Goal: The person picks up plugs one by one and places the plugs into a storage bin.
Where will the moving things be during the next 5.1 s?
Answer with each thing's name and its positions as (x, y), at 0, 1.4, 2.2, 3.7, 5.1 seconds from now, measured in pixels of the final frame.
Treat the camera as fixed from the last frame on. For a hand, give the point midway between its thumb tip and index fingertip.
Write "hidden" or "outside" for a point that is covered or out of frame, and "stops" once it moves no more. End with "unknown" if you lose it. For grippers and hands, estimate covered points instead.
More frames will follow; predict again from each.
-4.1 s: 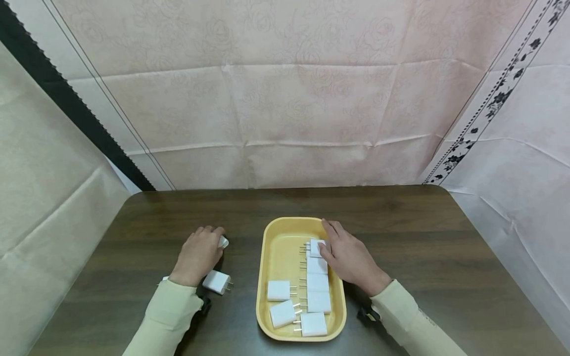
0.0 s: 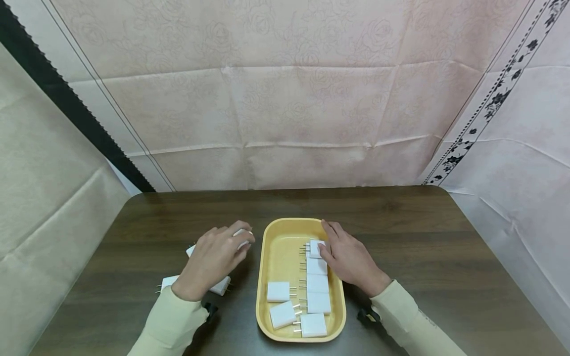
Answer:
white plug: (241, 239) (257, 245) (268, 254) (278, 262) (280, 266)
left hand: (248, 244) (259, 251) (270, 254) (281, 264) (282, 267)

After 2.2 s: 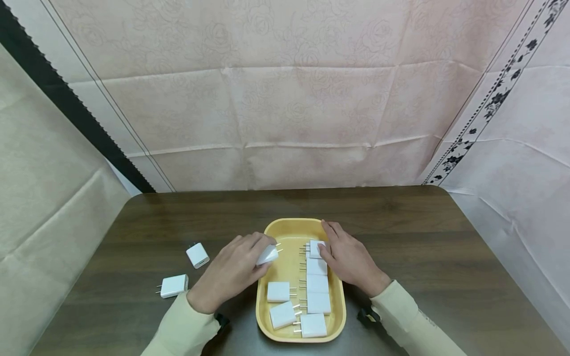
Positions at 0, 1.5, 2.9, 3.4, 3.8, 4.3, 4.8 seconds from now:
white plug: (268, 254) (278, 262) (280, 266) (281, 268) (281, 269) (282, 271) (282, 274)
left hand: (270, 254) (281, 264) (282, 268) (282, 269) (283, 270) (283, 272) (284, 275)

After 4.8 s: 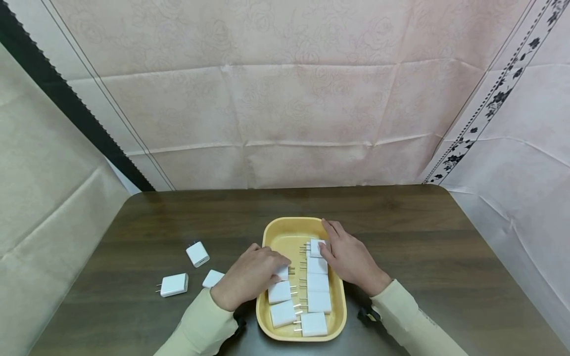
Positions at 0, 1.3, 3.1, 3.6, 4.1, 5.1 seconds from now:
left hand: (284, 274) (283, 276) (260, 235) (245, 232) (228, 231) (201, 238)

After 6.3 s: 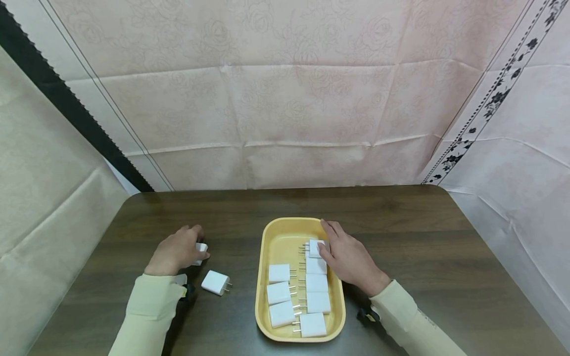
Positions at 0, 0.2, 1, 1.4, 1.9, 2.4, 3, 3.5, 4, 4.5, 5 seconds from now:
white plug: (200, 252) (201, 250) (214, 245) (226, 247) (239, 246) (251, 248) (270, 252) (281, 259) stops
left hand: (203, 248) (203, 249) (215, 248) (229, 248) (244, 246) (257, 246) (275, 251) (285, 257) stops

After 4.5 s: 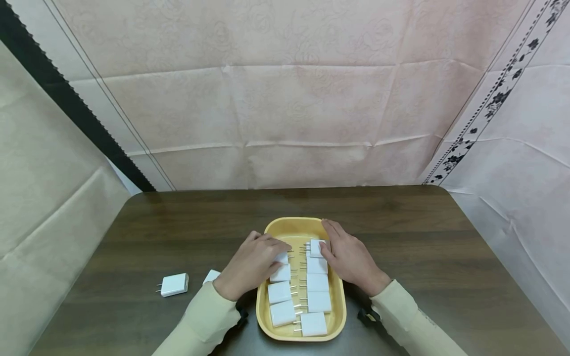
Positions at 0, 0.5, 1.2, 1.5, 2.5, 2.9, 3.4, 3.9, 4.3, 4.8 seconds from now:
white plug: (212, 276) (212, 276) (212, 276) (212, 276) (212, 276) (212, 276) (212, 276) (212, 276) (212, 276) (223, 283)
left hand: (286, 257) (286, 257) (287, 256) (286, 253) (285, 245) (283, 245) (273, 239) (237, 238) (228, 264) (219, 285)

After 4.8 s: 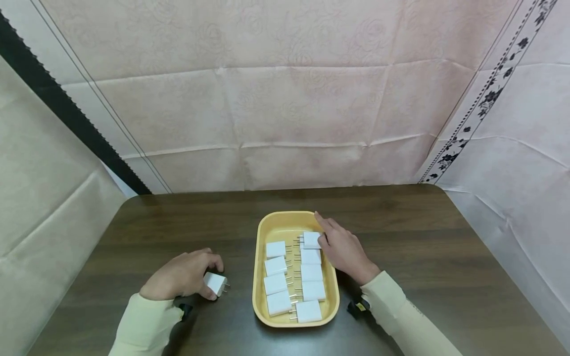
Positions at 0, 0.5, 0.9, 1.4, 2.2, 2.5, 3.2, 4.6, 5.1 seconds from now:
white plug: (215, 284) (215, 282) (222, 273) (234, 257) (253, 243) (264, 240) (277, 240) (280, 233) (281, 233)
left hand: (215, 287) (216, 287) (222, 279) (236, 260) (257, 245) (267, 244) (279, 242) (279, 234) (278, 235)

